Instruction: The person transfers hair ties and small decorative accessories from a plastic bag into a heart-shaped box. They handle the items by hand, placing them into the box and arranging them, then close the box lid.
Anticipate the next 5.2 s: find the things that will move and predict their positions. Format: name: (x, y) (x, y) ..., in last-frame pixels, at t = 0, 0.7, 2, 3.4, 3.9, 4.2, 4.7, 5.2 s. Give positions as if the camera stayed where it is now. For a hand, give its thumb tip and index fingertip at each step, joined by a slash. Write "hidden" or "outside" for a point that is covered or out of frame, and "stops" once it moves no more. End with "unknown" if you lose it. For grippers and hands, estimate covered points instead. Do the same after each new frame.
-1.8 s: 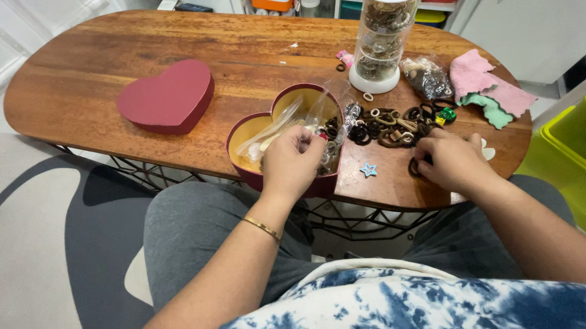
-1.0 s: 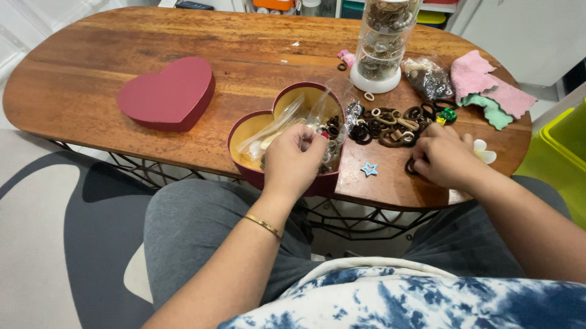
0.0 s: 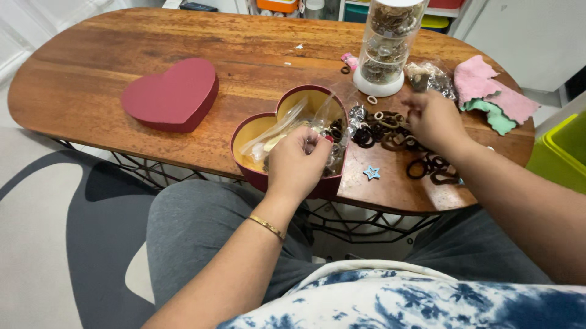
bunch of dark hair ties: (396, 133) (427, 142) stops
small cream hair tie: hidden hidden (397, 124) (351, 105) (330, 124) stops
right hand: (408, 109)/(401, 100) (417, 123)/(408, 110) (403, 122)/(405, 113) (342, 110)/(346, 106) (349, 101)/(340, 92) (406, 120)/(402, 114) (386, 144)/(384, 139) (382, 159)/(383, 153)

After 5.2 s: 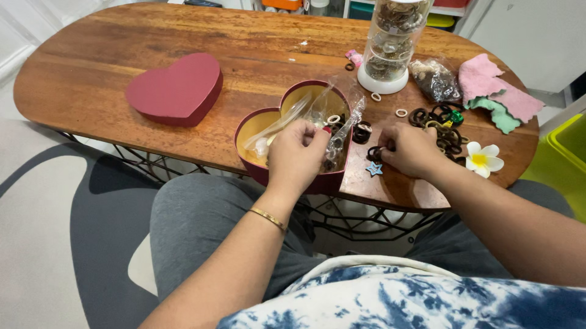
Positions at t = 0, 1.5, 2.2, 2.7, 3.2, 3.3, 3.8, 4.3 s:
right hand: (384, 155)/(385, 149) (359, 146)/(362, 139) (408, 122)/(407, 120) (392, 136)/(385, 128) (397, 115)/(393, 108) (378, 132)/(368, 121) (403, 112)/(392, 99) (398, 143)/(398, 137)

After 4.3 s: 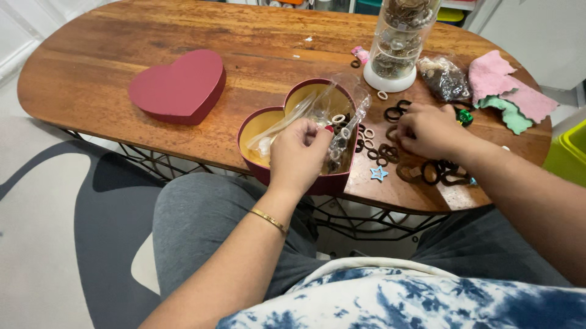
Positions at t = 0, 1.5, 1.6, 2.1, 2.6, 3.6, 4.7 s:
small cream hair tie: (382, 95) hidden (383, 93) (340, 118) hidden hidden hidden
right hand: (404, 143)/(404, 136) (385, 104)/(382, 100) (389, 91)/(384, 86) (373, 82)/(370, 77) (396, 154)/(392, 145) (368, 142)/(367, 134) (346, 110)/(343, 108)

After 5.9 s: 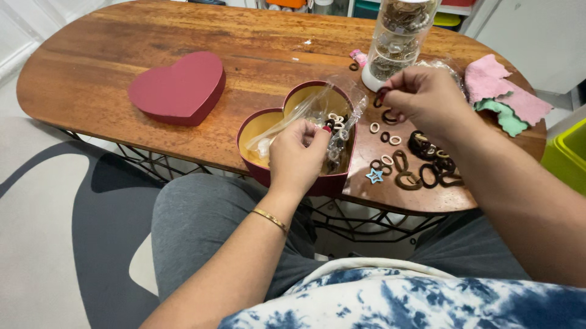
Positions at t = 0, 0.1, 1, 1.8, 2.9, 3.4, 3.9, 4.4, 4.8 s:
small cream hair tie: (375, 127) (375, 127) (375, 127) (375, 127) (375, 127) (375, 127) (375, 127) (365, 103) (336, 119)
small cream hair tie: (395, 140) (395, 140) hidden (392, 139) (333, 117) hidden hidden hidden hidden
small dark maroon hair ties: (380, 97) (369, 97) hidden (335, 120) hidden hidden hidden hidden hidden
right hand: (385, 98)/(381, 94) (376, 99)/(374, 96) (349, 100)/(343, 89) (397, 145)/(398, 142) (387, 104)/(387, 101) (386, 138)/(389, 132) (378, 128)/(382, 123) (364, 105)/(372, 104) (354, 107)/(348, 102)

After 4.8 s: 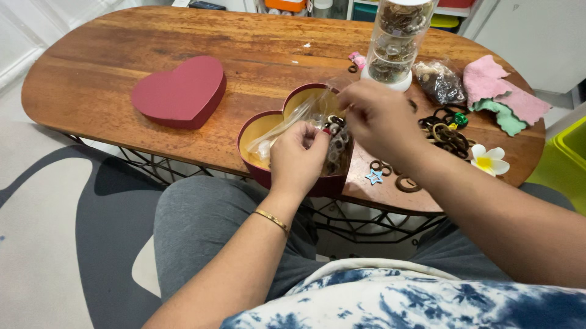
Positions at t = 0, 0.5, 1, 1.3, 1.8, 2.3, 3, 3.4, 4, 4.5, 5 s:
bunch of dark hair ties: (444, 136) (444, 136) (444, 136) (444, 136) (444, 136) (444, 136) (444, 136) (444, 136) (444, 136) (429, 136) (383, 134)
small pale pink hair tie: (384, 159) (382, 159) (354, 138) (330, 121) (330, 121) hidden hidden hidden hidden hidden hidden
small brown hair tie: (385, 171) (385, 171) (385, 171) (385, 171) (379, 158) (376, 140) hidden hidden hidden hidden hidden
right hand: (352, 108)/(346, 103) (389, 169)/(381, 161) (387, 123)/(389, 117) (353, 107)/(353, 97) (383, 162)/(385, 157) (380, 140)/(386, 138) (354, 190)/(357, 176) (371, 165)/(374, 164) (338, 109)/(341, 106) (410, 133)/(438, 112) (462, 130)/(466, 114)

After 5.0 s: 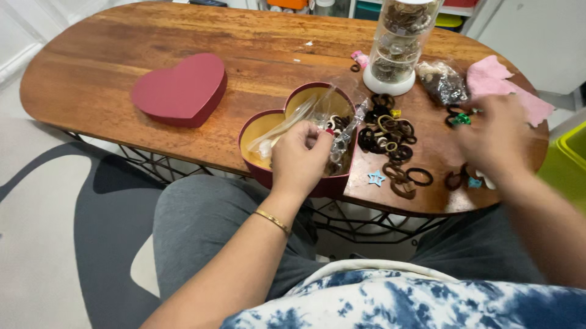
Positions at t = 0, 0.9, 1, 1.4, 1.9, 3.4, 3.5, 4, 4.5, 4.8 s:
white and yellow flower clip: (498, 157) (510, 150) (485, 168) (436, 116) (447, 123) stops
small turquoise clip: (474, 183) (474, 183) (474, 183) (421, 153) hidden hidden hidden (423, 150) (423, 150) hidden
thin black hair tie: hidden hidden hidden hidden hidden hidden hidden (400, 108) (379, 92) (346, 101)
right hand: (463, 130)/(468, 114) (502, 154)/(497, 152) (481, 169)/(474, 167) (435, 123)/(434, 120) (388, 168)/(390, 160) (397, 138)/(391, 121) (394, 135)/(389, 126) (402, 112)/(412, 113) (374, 96)/(379, 89) (349, 103)/(357, 98)

